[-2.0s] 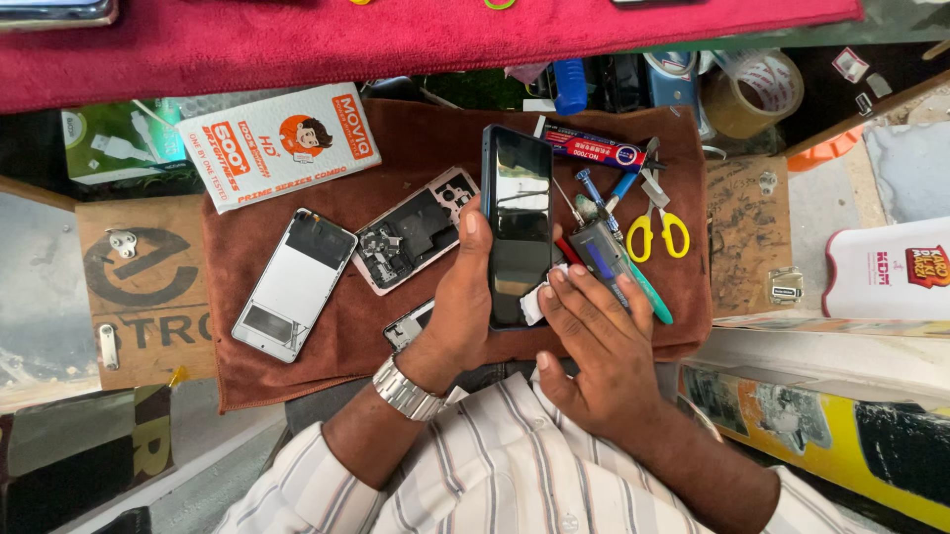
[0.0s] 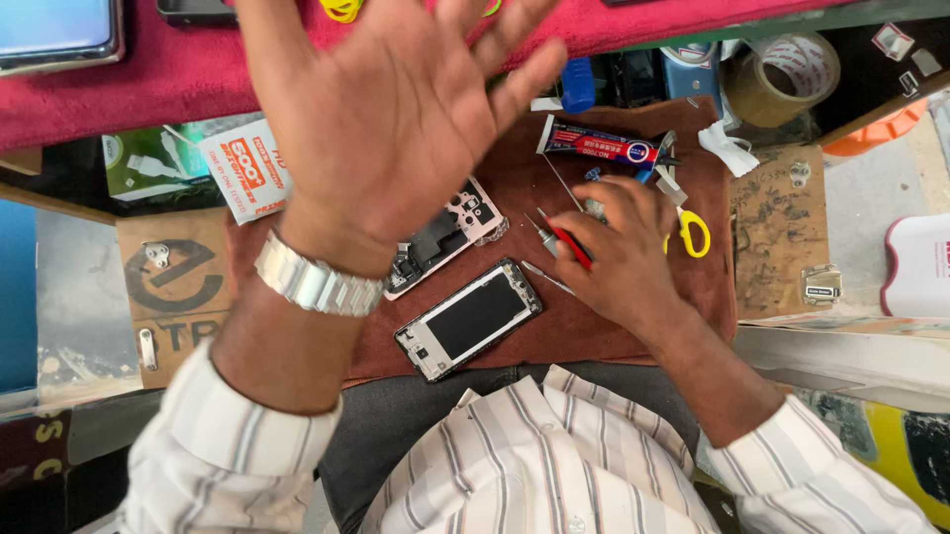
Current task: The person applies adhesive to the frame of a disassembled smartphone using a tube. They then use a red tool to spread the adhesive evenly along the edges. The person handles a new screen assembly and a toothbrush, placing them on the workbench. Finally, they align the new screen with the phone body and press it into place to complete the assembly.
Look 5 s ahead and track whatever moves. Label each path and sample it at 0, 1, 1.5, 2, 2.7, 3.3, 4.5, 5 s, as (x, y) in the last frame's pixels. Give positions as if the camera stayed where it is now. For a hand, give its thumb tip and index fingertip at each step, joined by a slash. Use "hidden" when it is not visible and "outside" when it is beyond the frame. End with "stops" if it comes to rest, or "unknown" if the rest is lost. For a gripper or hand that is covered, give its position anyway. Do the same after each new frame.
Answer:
green toothbrush: (655, 290) (655, 290) (655, 290) (655, 290) (705, 229) (533, 303) (480, 345) (502, 292)
left hand: outside (259, 179)/(391, 131) (490, 320)/(487, 229) (359, 174)/(485, 136) (296, 204)/(442, 113) (265, 212)/(381, 107) (247, 195)/(344, 104) (265, 185)/(377, 106)
right hand: (564, 248)/(559, 226) (692, 335)/(686, 306) (701, 241)/(705, 200) (675, 227)/(678, 213) (689, 282)/(688, 257) (550, 334)/(540, 305) (496, 380)/(486, 380) (504, 318)/(491, 314)

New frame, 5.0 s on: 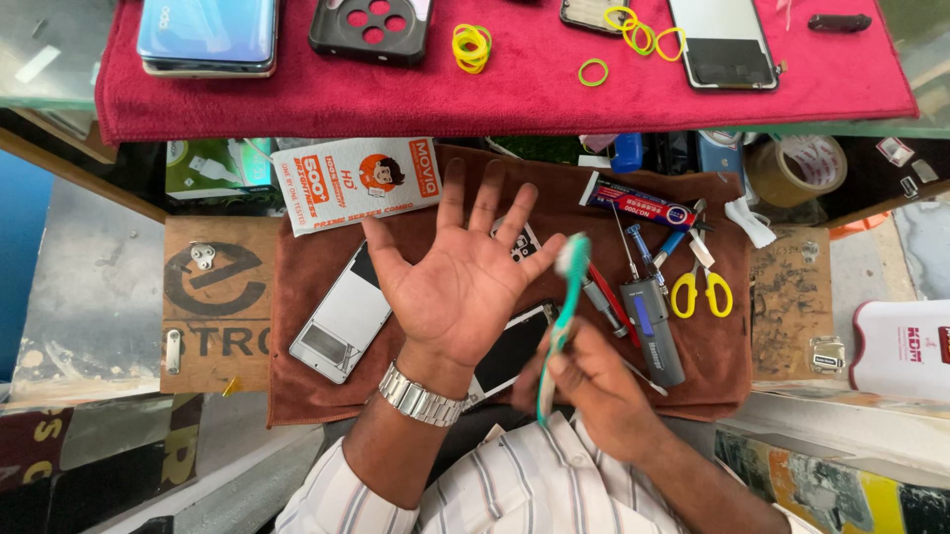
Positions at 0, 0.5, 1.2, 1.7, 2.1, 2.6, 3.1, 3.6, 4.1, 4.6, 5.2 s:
green toothbrush: (560, 329) (569, 331) (763, 244) (756, 227) (571, 355) (762, 238) (727, 238) (734, 238) (727, 247) stops
new MOVIQ screen assembly: (723, 30) (723, 30) (723, 30) (723, 30) (723, 30) (723, 30) (723, 30) (723, 30) (723, 30) outside (563, 305)
left hand: (363, 214)/(466, 155) (472, 283)/(535, 178) (471, 251)/(458, 249) (309, 308)/(474, 276) (385, 321)/(540, 245) (425, 313)/(433, 357) (475, 391)/(442, 313) (435, 341)/(399, 292) (435, 343)/(397, 297) (440, 350)/(405, 302) (510, 284)/(567, 253)
right hand: (558, 355)/(542, 350) (570, 349)/(554, 345) (757, 286)/(766, 271) (760, 261)/(768, 240) (606, 390)/(601, 368) (761, 284)/(774, 267) (743, 282)/(761, 260) (744, 283)/(755, 274) (717, 81)/outside outside (598, 416)/(626, 322)

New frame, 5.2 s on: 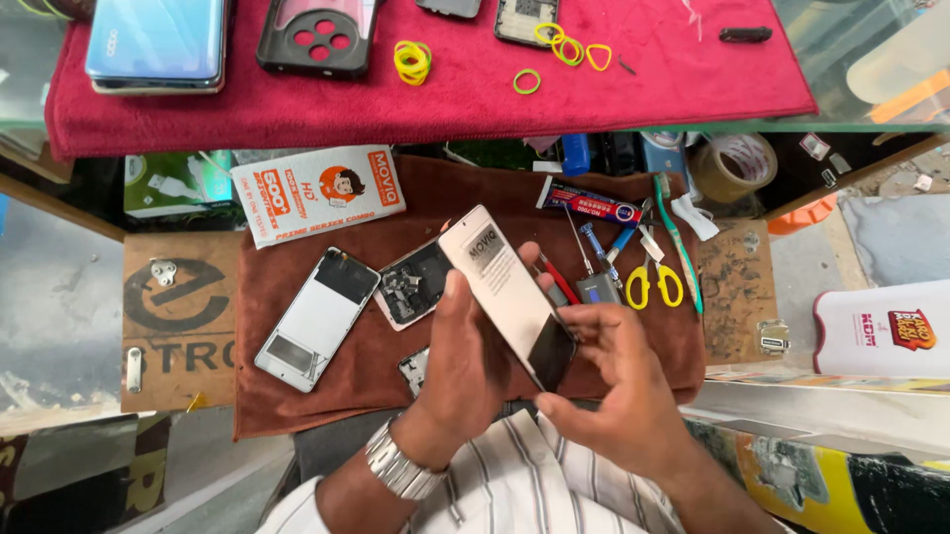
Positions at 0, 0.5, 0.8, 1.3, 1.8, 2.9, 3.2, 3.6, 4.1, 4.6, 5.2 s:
new MOVIQ screen assembly: (508, 297) (494, 337) (489, 340) (490, 342) (450, 315) (450, 316) (450, 319) (453, 322) (460, 316) (462, 323) (271, 295)
clear protective film: hidden hidden hidden hidden hidden hidden hidden hidden hidden (557, 228) (664, 198)
left hand: (451, 277)/(512, 246) (433, 277)/(526, 278) (448, 286)/(535, 295) (440, 280)/(535, 301) (373, 263)/(480, 250) (393, 275)/(477, 261) (392, 273)/(474, 264) (399, 275)/(474, 263) (409, 273)/(486, 261) (422, 267)/(495, 264) (266, 298)/(276, 253)
right hand: (542, 404)/(571, 311) (559, 312)/(564, 280) (519, 284)/(515, 268) (503, 293)/(491, 266) (466, 368)/(461, 355) (461, 366)/(457, 349) (469, 362)/(460, 344) (473, 377)/(460, 355) (471, 354)/(465, 349) (627, 209)/(623, 209) (706, 238)/(708, 228)

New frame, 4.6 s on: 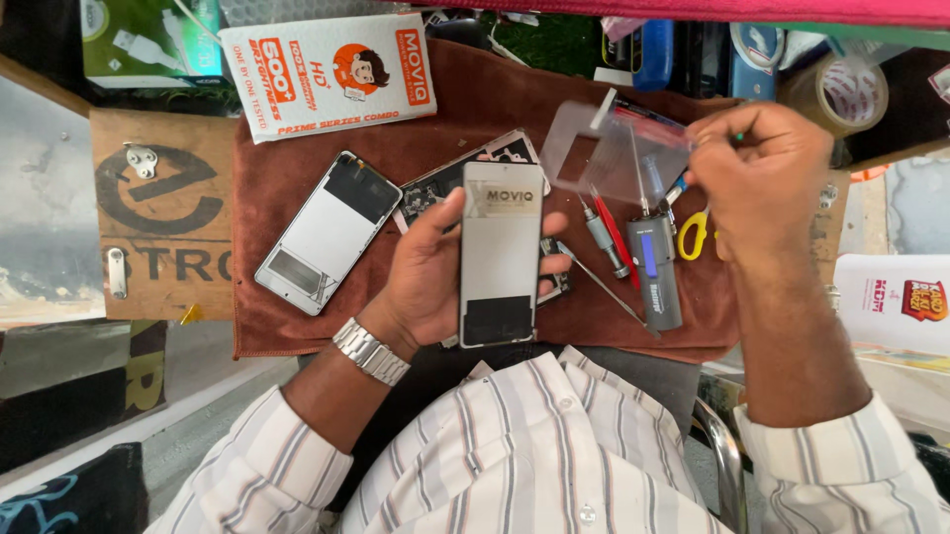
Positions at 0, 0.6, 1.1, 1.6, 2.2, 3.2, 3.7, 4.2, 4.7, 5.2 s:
new MOVIQ screen assembly: (500, 254) (270, 202) (322, 155) (355, 89) (348, 95) stops
clear protective film: (616, 151) (733, 128) (736, 126) (718, 117) stops
red tweezers: (616, 237) (616, 237) (616, 237) (616, 237) (660, 191) (686, 287) (735, 280) (867, 252) (765, 394) (619, 435)
phone mid-frame with black centre: (551, 283) (551, 283) (551, 283) (551, 283) (551, 283) (553, 267) (600, 258) (699, 281) (607, 328) (583, 316)
white adhesive liner strip: hidden hidden hidden hidden hidden hidden hidden (673, 228) (580, 283) (576, 289)
white adhesive liner strip: hidden hidden hidden hidden hidden hidden hidden (708, 328) (641, 349) hidden
left hand: (456, 182)/(540, 188) (269, 204)/(281, 152) (316, 150)/(323, 103) (349, 80)/(326, 11) (437, 334)/(414, 256) (503, 320)/(487, 237) (411, 231)/(488, 233) (405, 238)/(573, 236) (484, 246)/(614, 274) (492, 253)/(603, 270)
right hand: (707, 134)/(702, 134) (775, 181)/(780, 169) (769, 179)/(766, 176) (601, 226)/(608, 213) (671, 171)/(677, 174) (658, 255)/(638, 234) (730, 261)/(700, 224) (904, 309)/(851, 272) (722, 386)/(758, 335) (576, 404)/(591, 389)

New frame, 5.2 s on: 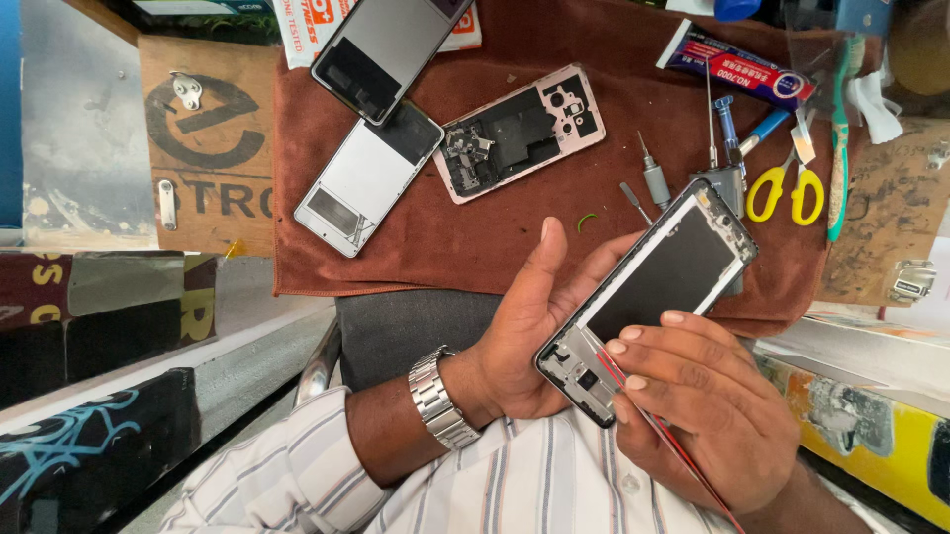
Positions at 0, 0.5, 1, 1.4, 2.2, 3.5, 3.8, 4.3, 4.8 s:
red tweezers: (663, 433) (667, 434) (666, 430) (667, 423) (658, 424) (653, 416) stops
phone mid-frame with black centre: (646, 300) (644, 299) (636, 293) (632, 284) (628, 279) (621, 274) stops
white adhesive liner strip: (631, 267) (630, 269) (626, 261) (621, 251) (616, 249) (606, 245) stops
left hand: (540, 220)/(664, 248) (544, 227)/(665, 246) (540, 225)/(658, 238) (535, 220)/(652, 227) (530, 222)/(646, 225) (518, 220)/(636, 219) stops
right hand: (617, 392)/(637, 379) (616, 389)/(634, 373) (611, 386)/(637, 374) (611, 383)/(637, 372) (602, 377)/(628, 370) stops

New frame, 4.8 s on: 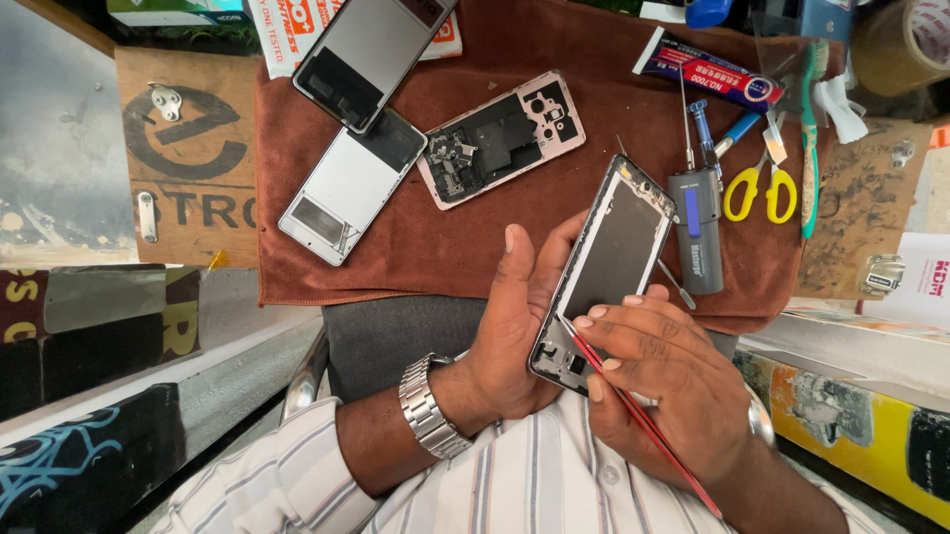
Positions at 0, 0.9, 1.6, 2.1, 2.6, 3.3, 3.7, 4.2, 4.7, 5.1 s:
red tweezers: (640, 417) (763, 411) (797, 419) (704, 439) (701, 433) (699, 434) (695, 430) stops
phone mid-frame with black centre: (603, 274) (595, 272) (587, 261) (594, 265) stops
white adhesive liner strip: (588, 246) (706, 283) hidden hidden hidden hidden hidden hidden hidden hidden
white adhesive liner strip: hidden (665, 271) (657, 258) (664, 261) (660, 256) (664, 256) (661, 252) (659, 250) (647, 251) (645, 253)
left hand: (501, 228)/(615, 220) (484, 222)/(605, 194) (476, 225)/(586, 182) (497, 230)/(590, 188) (507, 233)/(584, 185) (514, 239)/(585, 187) (523, 243)/(583, 189) (520, 237)/(587, 185) stops
right hand: (587, 374)/(612, 367) (728, 372)/(760, 357) (766, 390)/(763, 368) (648, 402)/(687, 405) (644, 393)/(686, 395) (642, 389)/(686, 393) (638, 386)/(684, 390) (640, 383)/(683, 387) (646, 382)/(686, 383) (658, 375)/(677, 384)

